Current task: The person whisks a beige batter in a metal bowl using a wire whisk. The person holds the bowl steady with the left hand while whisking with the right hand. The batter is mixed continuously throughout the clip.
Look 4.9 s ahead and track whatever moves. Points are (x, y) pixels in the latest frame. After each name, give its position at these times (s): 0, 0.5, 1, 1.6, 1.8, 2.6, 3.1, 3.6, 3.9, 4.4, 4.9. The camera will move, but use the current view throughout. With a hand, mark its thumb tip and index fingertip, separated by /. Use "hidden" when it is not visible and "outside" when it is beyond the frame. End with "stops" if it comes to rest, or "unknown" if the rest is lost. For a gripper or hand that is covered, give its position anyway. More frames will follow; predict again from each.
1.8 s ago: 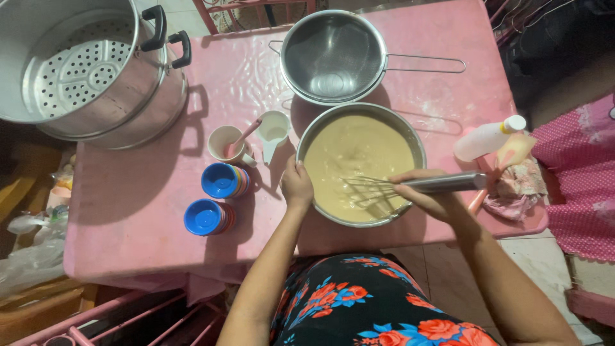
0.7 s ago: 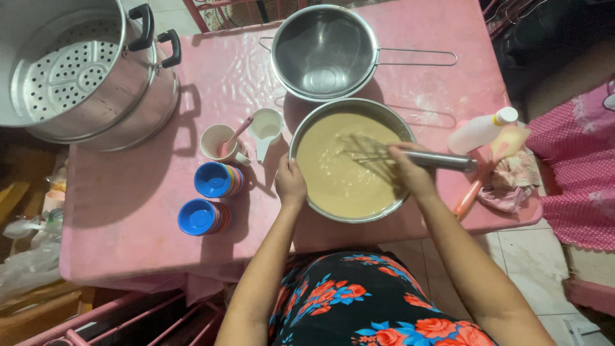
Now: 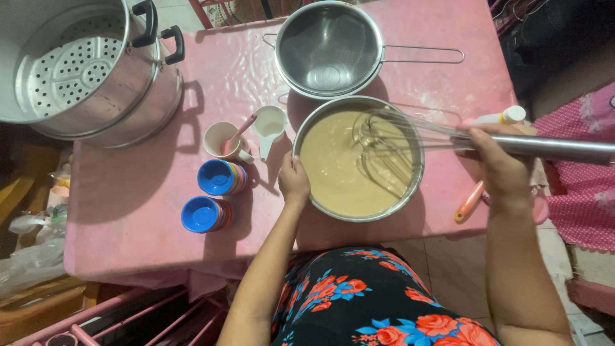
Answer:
metal wire whisk: (476, 143) (408, 162) (402, 150) (421, 145) (404, 156) (419, 166) (442, 142) (429, 169) (400, 156) (438, 157) (420, 172)
right hand: (464, 129)/(470, 125) (386, 158)/(392, 157) (382, 142)/(388, 139) (395, 146)/(403, 140) (380, 152)/(387, 148) (395, 165)/(405, 160) (435, 131)/(445, 130) (406, 174)/(407, 165) (380, 154)/(384, 145) (414, 156)/(418, 149) (401, 168)/(403, 165)

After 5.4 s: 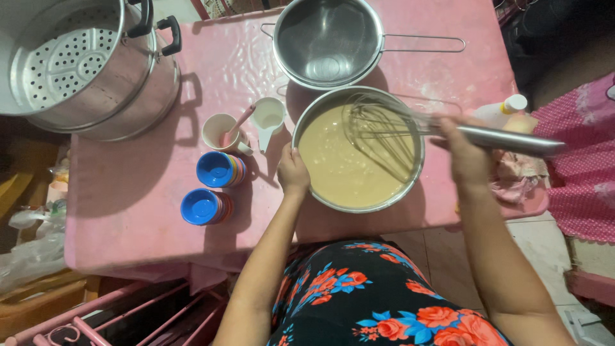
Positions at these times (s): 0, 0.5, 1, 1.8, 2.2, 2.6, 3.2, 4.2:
metal wire whisk: (448, 130) (429, 169) (388, 166) (418, 159) (472, 136) (406, 154) (405, 148) (448, 145)
right hand: (444, 121)/(446, 119) (405, 173)/(405, 165) (373, 163)/(372, 153) (396, 157)/(399, 152) (469, 126)/(463, 124) (386, 146)/(392, 145) (387, 140)/(393, 136) (424, 145)/(432, 142)

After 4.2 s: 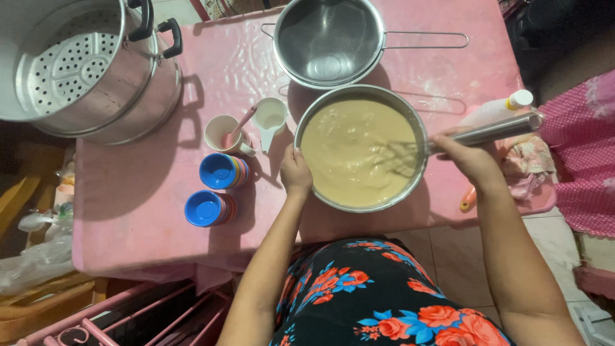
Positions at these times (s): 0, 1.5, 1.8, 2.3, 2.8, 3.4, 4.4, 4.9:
metal wire whisk: (452, 142) (440, 148) (425, 131) (464, 130) (416, 149) (453, 104) (478, 95) (478, 95)
right hand: (427, 142)/(436, 139) (418, 149)/(422, 145) (405, 125)/(414, 122) (439, 130)/(442, 127) (396, 148)/(399, 146) (434, 103)/(440, 97) (460, 86)/(478, 86) (461, 87)/(476, 88)

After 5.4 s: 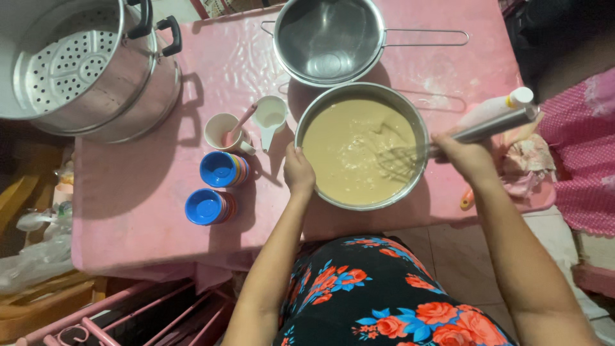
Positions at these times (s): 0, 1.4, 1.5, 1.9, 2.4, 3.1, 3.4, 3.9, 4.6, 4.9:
metal wire whisk: (452, 141) (440, 143) (440, 160) (427, 139) (414, 160) (432, 144) (420, 160) (427, 156) (456, 143) (429, 155)
right hand: (428, 137)/(439, 139) (415, 142)/(420, 137) (417, 156)/(423, 154) (413, 130)/(416, 126) (391, 156)/(396, 151) (418, 136)/(426, 134) (400, 155)/(409, 153) (411, 150)/(418, 147) (445, 132)/(455, 131) (413, 144)/(418, 145)

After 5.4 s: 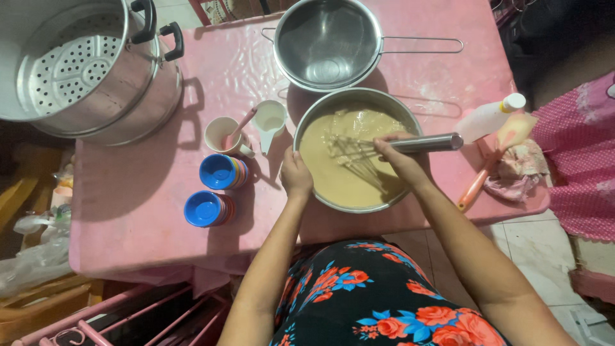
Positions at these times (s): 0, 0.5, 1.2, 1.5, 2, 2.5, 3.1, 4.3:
metal wire whisk: (392, 147) (472, 143) (433, 133) (391, 142) (438, 139) (424, 157) (414, 157) (411, 143)
right hand: (376, 138)/(384, 135) (453, 136)/(461, 138) (412, 131)/(418, 127) (383, 131)/(388, 128) (412, 143)/(416, 137) (402, 157)/(407, 154) (395, 152)/(401, 150) (391, 139)/(396, 133)

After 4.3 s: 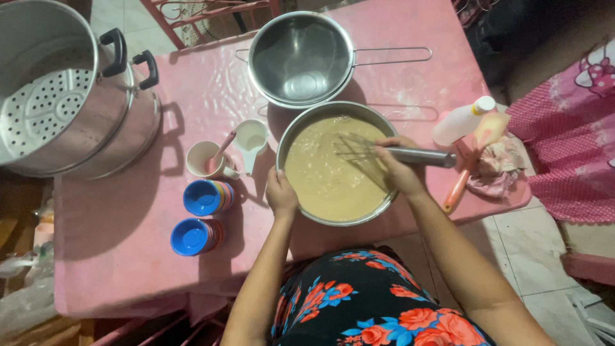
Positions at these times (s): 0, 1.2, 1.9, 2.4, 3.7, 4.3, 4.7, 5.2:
metal wire whisk: (392, 153) (407, 170) (406, 175) (393, 152) (418, 161) (421, 165) (381, 170) (388, 162)
left hand: (278, 172)/(280, 164) (282, 172)/(279, 163) (282, 171)/(279, 163) (280, 171)/(278, 159) (275, 160)/(276, 148) stops
right hand: (372, 150)/(376, 144) (387, 174)/(388, 170) (389, 175)/(386, 170) (376, 149)/(379, 143) (392, 162)/(399, 152) (397, 169)/(403, 161) (359, 166)/(365, 162) (370, 157)/(376, 151)

